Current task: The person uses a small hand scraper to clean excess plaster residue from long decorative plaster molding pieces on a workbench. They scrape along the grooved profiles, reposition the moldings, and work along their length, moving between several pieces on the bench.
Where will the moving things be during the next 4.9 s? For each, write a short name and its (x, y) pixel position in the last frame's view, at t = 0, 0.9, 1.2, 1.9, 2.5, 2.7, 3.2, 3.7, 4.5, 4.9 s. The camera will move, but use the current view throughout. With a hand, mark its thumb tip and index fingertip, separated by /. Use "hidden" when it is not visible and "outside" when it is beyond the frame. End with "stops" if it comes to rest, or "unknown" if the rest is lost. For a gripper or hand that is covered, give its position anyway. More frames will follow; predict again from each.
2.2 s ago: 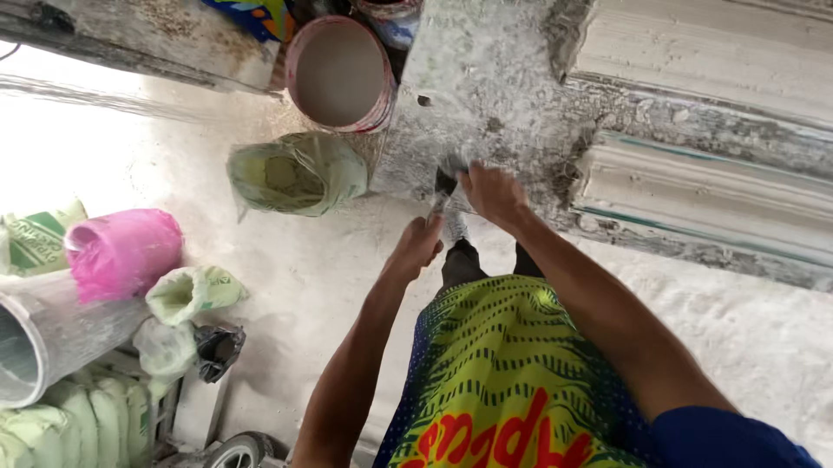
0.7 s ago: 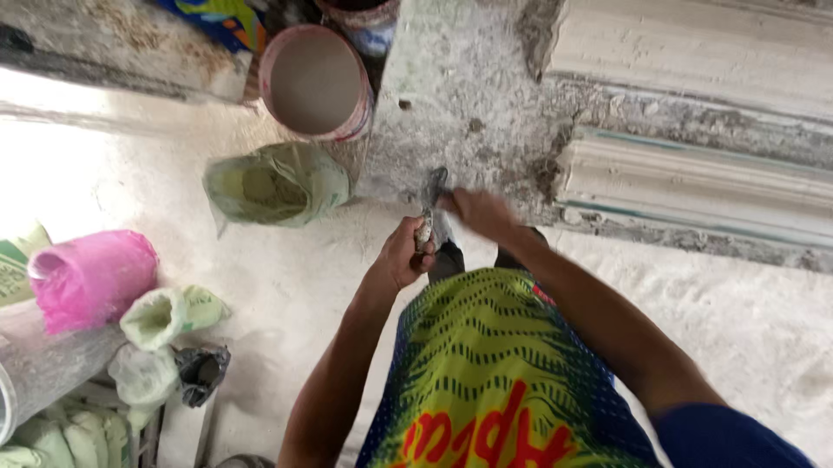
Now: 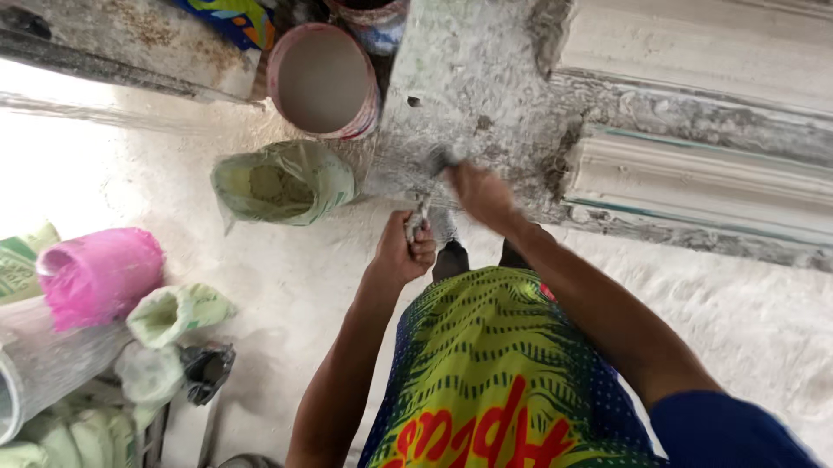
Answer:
scraper with wooden red-tipped handle: (445, 166) (426, 191) (421, 197) (441, 182) (460, 176) (454, 182) (439, 193) (449, 185) (453, 167) (432, 188)
left hand: (416, 210)/(423, 224) (402, 220)/(406, 230) (408, 215)/(410, 226) (403, 211)/(418, 233) (411, 220)/(427, 240) (413, 217)/(429, 237) (405, 212)/(421, 228) (409, 217)/(422, 232) (404, 210)/(412, 219) (401, 213)/(403, 224)
right hand: (441, 182)/(460, 185) (423, 190)/(448, 187) (425, 188)/(440, 196) (433, 197)/(454, 200) (450, 187)/(462, 177) (463, 175)/(476, 164) (439, 184)/(456, 184) (448, 188)/(451, 170) (443, 174)/(462, 178) (433, 181)/(450, 183)

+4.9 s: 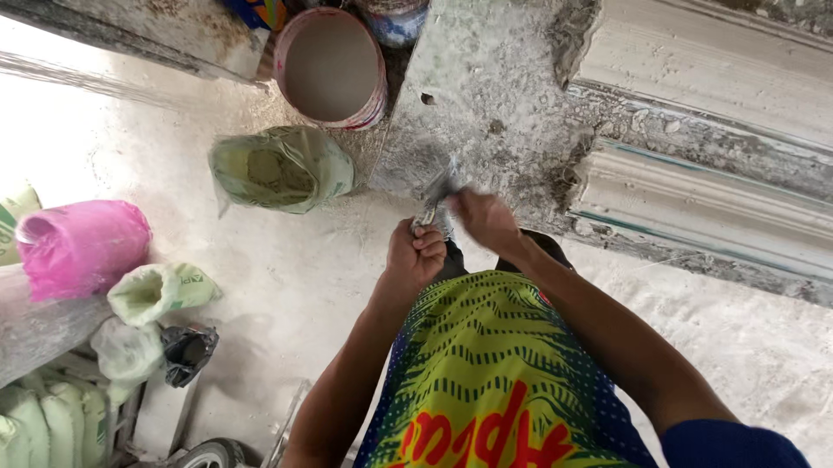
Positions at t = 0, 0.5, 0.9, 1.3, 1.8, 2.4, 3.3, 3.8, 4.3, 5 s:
putty knife with yellow and black handle: (428, 211) (430, 219) (439, 212) (439, 218) (447, 216) (440, 214) (450, 209) (332, 202) (318, 225) (405, 191)
scraper with wooden red-tipped handle: (450, 192) (467, 163) (465, 174) (464, 190) (489, 172) (486, 179) (496, 184) (374, 168) (323, 149) (523, 230)
left hand: (416, 215)/(418, 226) (416, 222)/(423, 237) (427, 213)/(430, 235) (423, 216)/(443, 235) (431, 223)/(441, 237) (425, 227)/(433, 239) (435, 217)/(440, 231) (327, 222)/(339, 234) (315, 247)/(332, 253) (396, 220)/(411, 239)
right hand: (453, 185)/(469, 189) (459, 182)/(480, 185) (458, 176)/(475, 178) (465, 195)/(467, 178) (475, 191)/(476, 174) (473, 190)/(486, 192) (490, 205)/(490, 190) (400, 178)/(374, 150) (343, 163)/(339, 151) (531, 243)/(530, 236)

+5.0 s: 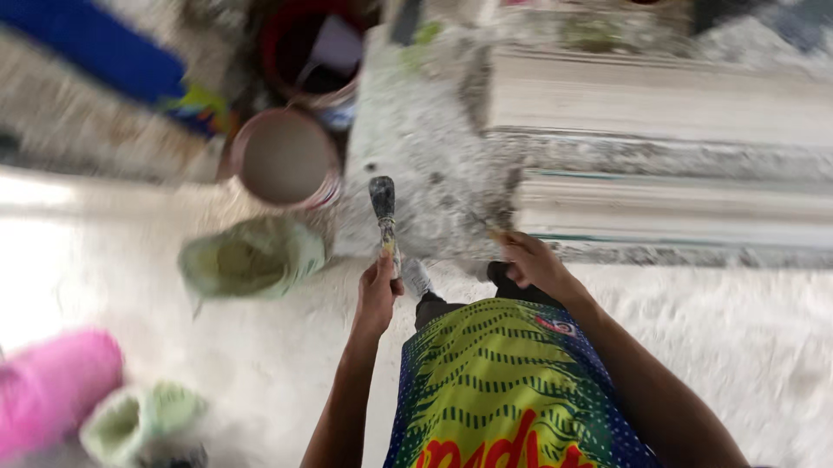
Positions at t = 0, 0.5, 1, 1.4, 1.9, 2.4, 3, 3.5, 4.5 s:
putty knife with yellow and black handle: (387, 226) (527, 161) (639, 138) (657, 154) (591, 132) (689, 124) (667, 113) (583, 116) (608, 120)
scraper with wooden red-tipped handle: (497, 234) (814, 117) outside outside outside outside outside outside hidden
left hand: (384, 253)/(401, 269) (540, 199)/(534, 206) (663, 177)/(622, 165) (705, 197)/(669, 183) (598, 183)/(578, 177) (574, 198)/(558, 195) (554, 177)/(546, 176) (547, 172)/(540, 170) (492, 203)/(488, 201)
right hand: (507, 248)/(505, 244) (759, 140)/(756, 138) outside (659, 158)/(651, 155) (591, 141)/(590, 131) (682, 140)/(659, 124) (663, 126)/(641, 107) (607, 128)/(588, 118) (612, 133)/(597, 119)

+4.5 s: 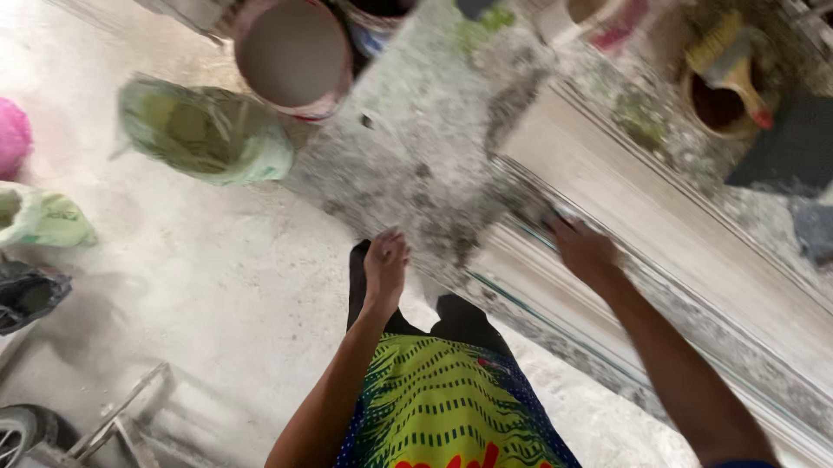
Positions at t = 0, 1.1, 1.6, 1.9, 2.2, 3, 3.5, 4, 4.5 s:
putty knife with yellow and black handle: (557, 221) (375, 113) (363, 94) (299, 160) (390, 190) (570, 257) (536, 232) (540, 221) (506, 196)
left hand: (400, 235)/(400, 229) (256, 175)/(258, 172) (255, 170)/(255, 165) (217, 171)/(220, 168) (221, 169)/(220, 163) (394, 188)/(387, 176) (385, 186)/(381, 180) (428, 167)/(424, 157) (433, 182)/(429, 172)
right hand: (551, 236)/(549, 213) (372, 132)/(365, 102) (376, 118)/(378, 92) (307, 175)/(323, 175) (386, 198)/(400, 202) (562, 255)/(560, 241) (528, 241)/(519, 217) (525, 220)/(529, 219) (513, 205)/(520, 204)

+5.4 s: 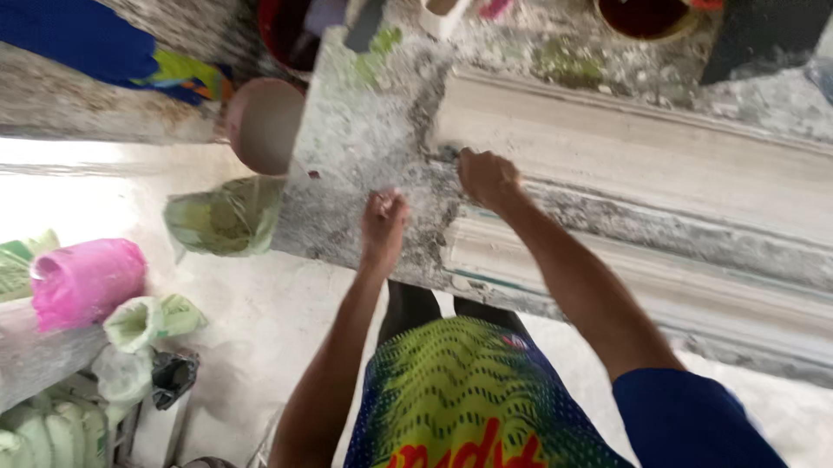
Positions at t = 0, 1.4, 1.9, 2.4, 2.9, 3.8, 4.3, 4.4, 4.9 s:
putty knife with yellow and black handle: (459, 156) (517, 180) (595, 259) (446, 200) (632, 243) (705, 249) (807, 277) (701, 244) outside
left hand: (399, 191)/(396, 183) (406, 199)/(401, 189) (452, 168)/(453, 132) (465, 169)/(470, 124) (450, 171)/(458, 127) (557, 179)/(574, 139) (668, 195)/(680, 157) (666, 193)/(679, 158) (687, 197)/(685, 149)
right hand: (474, 170)/(483, 166) (525, 183)/(509, 160) (608, 234)/(603, 222) (488, 184)/(487, 186) (677, 217)/(659, 216) (762, 229)/(729, 232) outside (740, 239)/(729, 245) outside

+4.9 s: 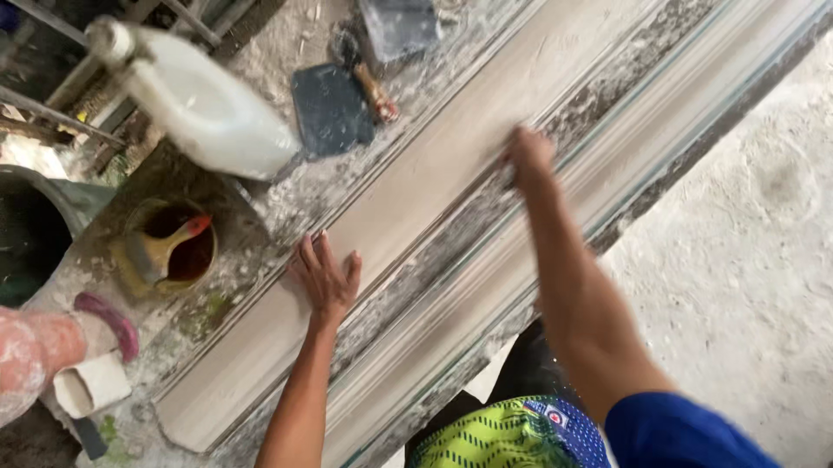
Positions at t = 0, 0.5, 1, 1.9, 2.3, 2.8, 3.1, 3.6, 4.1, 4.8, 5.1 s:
putty knife with yellow and black handle: (514, 153) outside (547, 116) outside (587, 60) outside (625, 21) outside outside outside outside
left hand: (360, 249)/(328, 227) (471, 132)/(442, 110) (465, 138)/(435, 115) (570, 31)/(553, 1) (565, 10)/outside (578, 9)/outside (579, 4)/outside (563, 19)/outside outside outside outside
right hand: (513, 120)/(502, 135) outside (549, 93)/(541, 106) outside (594, 43)/(603, 47) outside (631, 7)/(630, 19) outside outside outside outside

